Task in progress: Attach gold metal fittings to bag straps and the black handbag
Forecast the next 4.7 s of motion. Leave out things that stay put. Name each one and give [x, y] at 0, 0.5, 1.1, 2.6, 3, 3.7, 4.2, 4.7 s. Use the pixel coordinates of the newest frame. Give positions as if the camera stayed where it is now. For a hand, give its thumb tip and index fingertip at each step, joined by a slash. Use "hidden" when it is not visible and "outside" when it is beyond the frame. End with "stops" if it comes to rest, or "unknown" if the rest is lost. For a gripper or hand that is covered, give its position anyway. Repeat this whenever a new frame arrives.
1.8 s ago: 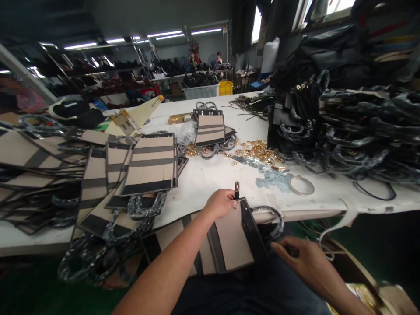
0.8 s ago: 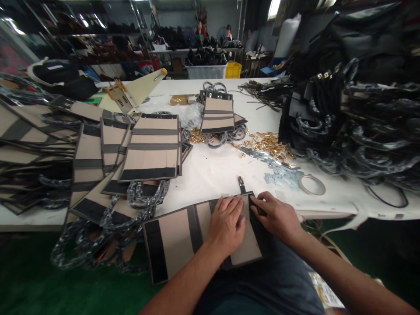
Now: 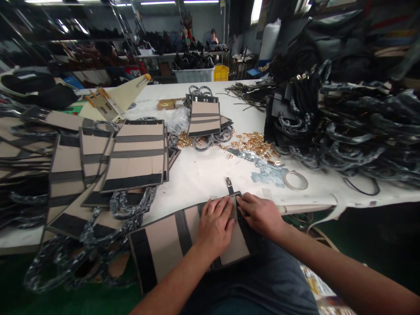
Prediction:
small silver metal plate: hidden hidden [261, 178] [230, 200] [231, 202] [236, 201] stops
left hand: [232, 220]/[234, 202] [232, 221]/[233, 203] [232, 222]/[233, 204] [230, 216]/[232, 202] [230, 211]/[233, 201] [232, 206]/[234, 201] stops
right hand: [242, 208]/[236, 201] [253, 189]/[251, 185] [263, 178]/[261, 179] [232, 201]/[232, 202] [239, 200]/[234, 201] [243, 205]/[241, 204] [242, 204]/[241, 207] [242, 206]/[244, 211]

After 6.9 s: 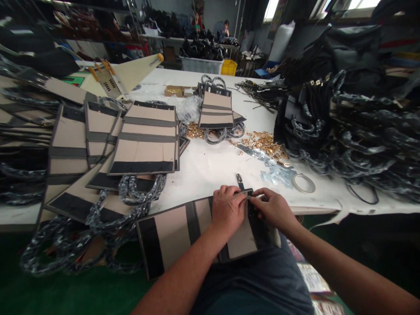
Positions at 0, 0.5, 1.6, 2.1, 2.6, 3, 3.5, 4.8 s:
tape-wrapped hand tool: [273, 232] [285, 213] [275, 175] hidden hidden hidden hidden [279, 185]
small silver metal plate: hidden hidden hidden [272, 156] [254, 211] stops
right hand: [251, 198]/[252, 200] [267, 179]/[265, 183] [268, 165]/[266, 163] [273, 159]/[273, 160] [255, 207]/[254, 211] [256, 208]/[254, 210] [257, 210]/[254, 212] [292, 155]/[287, 173]

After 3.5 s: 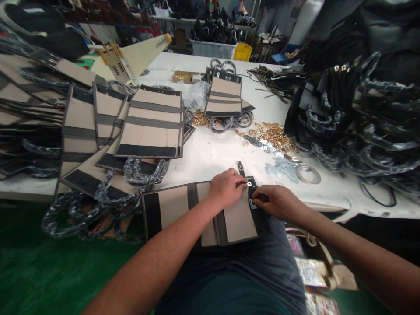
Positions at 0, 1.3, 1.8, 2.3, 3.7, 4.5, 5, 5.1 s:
tape-wrapped hand tool: hidden [280, 175] [264, 166] [263, 171] [243, 173] [249, 174] [255, 173] [259, 173]
left hand: [246, 185]/[246, 184] [245, 184]/[246, 183] [245, 183]/[247, 180] [243, 183]/[235, 186] [242, 184]/[233, 186] [240, 183]/[234, 188] [239, 184]/[236, 176] [247, 200]/[245, 181]
right hand: [256, 200]/[253, 202] [298, 144]/[291, 163] [271, 147]/[266, 164] [260, 158]/[258, 175] [233, 166]/[243, 181] [249, 159]/[258, 177] stops

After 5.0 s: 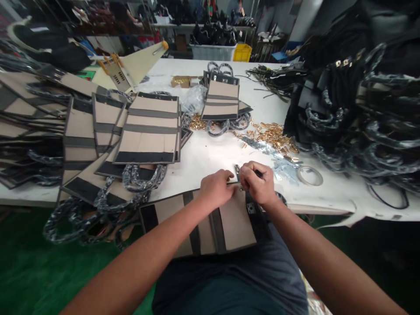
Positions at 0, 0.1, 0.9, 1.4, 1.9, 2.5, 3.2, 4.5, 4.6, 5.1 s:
black handbag panel with beige lining: [205, 223] [204, 222] [204, 222] [204, 222] [207, 217] [205, 218] [203, 220] [204, 224] [202, 226] [199, 269]
tape-wrapped hand tool: [248, 179] [253, 178] [252, 175] [259, 176] [297, 209] [269, 198] [242, 209] [294, 276] [292, 284] hidden
left hand: [235, 188]/[233, 180] [243, 205]/[240, 185] [250, 246]/[255, 212] [251, 247]/[255, 213] [248, 243]/[255, 211] [246, 246]/[255, 212] [243, 246]/[253, 211] [248, 246]/[254, 218] [245, 243]/[256, 217] outside/[168, 231]
right hand: [241, 166]/[249, 182] [242, 165]/[248, 181] [238, 165]/[246, 178] [250, 158]/[257, 173] [312, 183]/[312, 200] [285, 177]/[285, 191] [225, 198]/[240, 213] [283, 234]/[289, 254] [287, 243]/[276, 251] [282, 239]/[276, 185]

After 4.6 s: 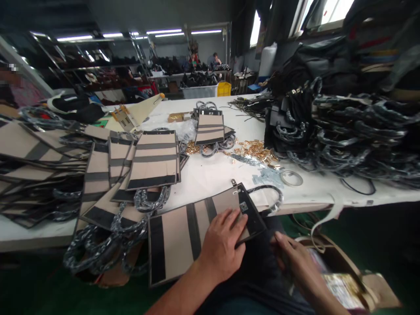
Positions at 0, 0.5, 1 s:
black handbag panel with beige lining: [205, 231] [199, 235] [233, 236]
left hand: [243, 242]/[248, 216] [169, 248]/[179, 214] [196, 216]/[194, 202]
right hand: [276, 234]/[273, 247] [248, 210]/[249, 183] [272, 175]/[278, 204]

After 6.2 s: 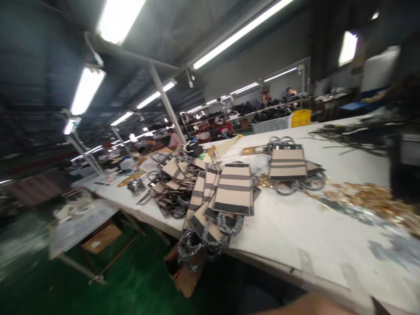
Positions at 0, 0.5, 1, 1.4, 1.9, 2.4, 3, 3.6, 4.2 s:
black handbag panel with beige lining: hidden [357, 310] [351, 299] [334, 285] [327, 270] [320, 264] [318, 259] [319, 259] [321, 260]
tape-wrapped hand tool: hidden hidden outside outside outside [334, 266] [311, 211] [306, 213] [305, 213]

